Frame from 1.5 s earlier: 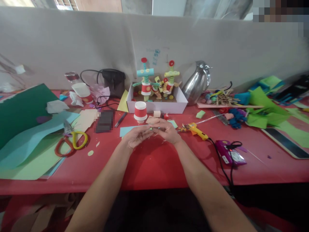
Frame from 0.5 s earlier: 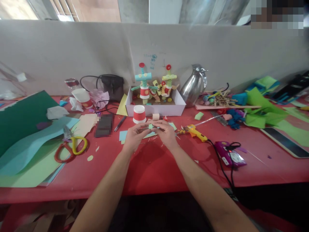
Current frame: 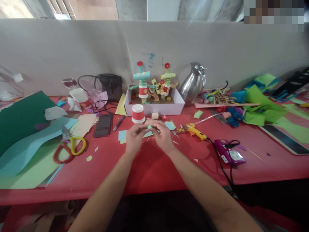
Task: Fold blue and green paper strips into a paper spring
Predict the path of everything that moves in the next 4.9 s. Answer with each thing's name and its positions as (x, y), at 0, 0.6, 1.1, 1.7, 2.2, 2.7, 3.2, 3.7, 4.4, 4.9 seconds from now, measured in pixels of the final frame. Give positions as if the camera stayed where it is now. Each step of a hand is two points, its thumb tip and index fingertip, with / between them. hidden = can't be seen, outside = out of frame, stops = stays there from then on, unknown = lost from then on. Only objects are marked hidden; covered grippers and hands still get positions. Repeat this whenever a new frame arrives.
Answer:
right hand: (151, 127)/(149, 127) (149, 131)/(149, 134) (151, 129)/(150, 123) (149, 130)/(146, 129) (149, 129)/(147, 129) (149, 130)/(148, 129) (150, 129)/(150, 129) (149, 129)/(150, 129) (150, 130)/(151, 126) (147, 133)/(148, 130)

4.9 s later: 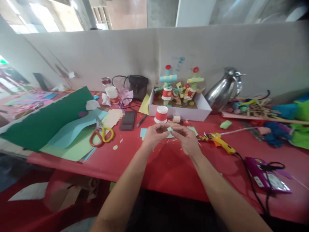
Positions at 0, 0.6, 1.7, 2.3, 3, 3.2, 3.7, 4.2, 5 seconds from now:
blue and green folded paper spring: (170, 130) (119, 159) (95, 161) (107, 162) (113, 159) (113, 159) (114, 159) (113, 161) (97, 175)
scissors with red and yellow handles: (101, 133) (98, 135) (126, 145) (139, 174) (145, 174) (146, 174) (149, 173) (150, 175) (129, 155)
left hand: (170, 132)/(169, 126) (121, 160)/(117, 154) (93, 164)/(96, 159) (104, 164)/(107, 158) (110, 162)/(112, 157) (111, 162)/(113, 157) (112, 162)/(115, 158) (110, 162)/(113, 158) (90, 179)/(102, 169)
right hand: (171, 133)/(172, 130) (104, 137)/(108, 135) (128, 152)/(124, 139) (142, 186)/(140, 161) (146, 187)/(145, 162) (148, 186)/(146, 163) (151, 186)/(146, 162) (145, 193)/(143, 163) (127, 163)/(128, 153)

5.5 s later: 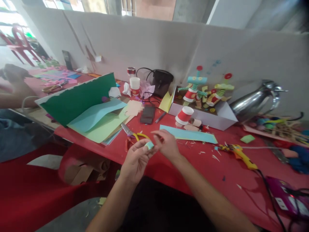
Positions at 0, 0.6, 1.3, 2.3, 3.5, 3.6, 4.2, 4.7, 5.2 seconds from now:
blue and green folded paper spring: (150, 146) (199, 132) (199, 131) (200, 133) (187, 128) stops
yellow hot glue gun: (241, 155) (241, 155) (241, 155) (241, 155) (241, 144) (243, 139) (246, 144) (239, 156) (243, 145)
left hand: (148, 146)/(149, 141) (198, 134)/(197, 129) (201, 134)/(197, 129) (202, 135)/(199, 131) (195, 129)/(191, 125) stops
right hand: (155, 135)/(151, 134) (202, 136)/(199, 131) (203, 134)/(199, 129) (206, 132)/(201, 133) (238, 142)/(238, 146) (239, 139)/(240, 143) (245, 150)/(249, 150) (256, 168)/(248, 163) (237, 149)/(228, 152)

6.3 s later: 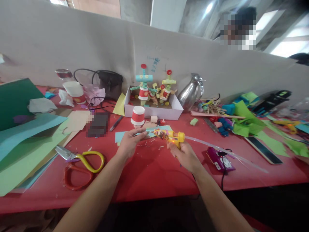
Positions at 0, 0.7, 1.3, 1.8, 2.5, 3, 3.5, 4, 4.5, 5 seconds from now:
right hand: (169, 142)/(169, 150) (165, 144)/(170, 151) (167, 142)/(175, 151) (168, 142)/(169, 147) (168, 141)/(174, 149) (168, 140)/(176, 148) (169, 140)/(175, 148) (169, 140)/(177, 149) (169, 140)/(176, 149) (169, 139)/(174, 147)

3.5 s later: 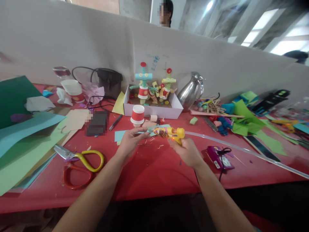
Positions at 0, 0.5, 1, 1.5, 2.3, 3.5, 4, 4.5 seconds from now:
blue and green folded paper spring: (145, 132) (146, 132) (146, 131) (145, 132) (143, 133) (151, 135) stops
yellow hot glue gun: (174, 133) (175, 133) (175, 133) (174, 132) (188, 130) (191, 133) stops
right hand: (168, 139)/(175, 147) (169, 139)/(177, 147) (169, 139)/(176, 148) (169, 138)/(174, 146) (186, 129)/(190, 127) (154, 143)/(153, 131) (152, 139)/(153, 133) (152, 139)/(153, 135)

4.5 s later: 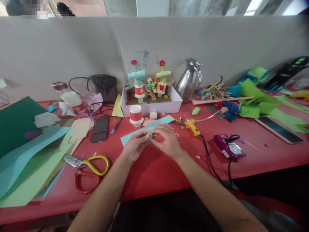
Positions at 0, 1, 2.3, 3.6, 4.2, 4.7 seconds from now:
right hand: (152, 138)/(151, 134) (154, 137)/(153, 127) (152, 140)/(150, 129) (154, 139)/(152, 136) (153, 140)/(152, 129) (150, 142)/(155, 120)

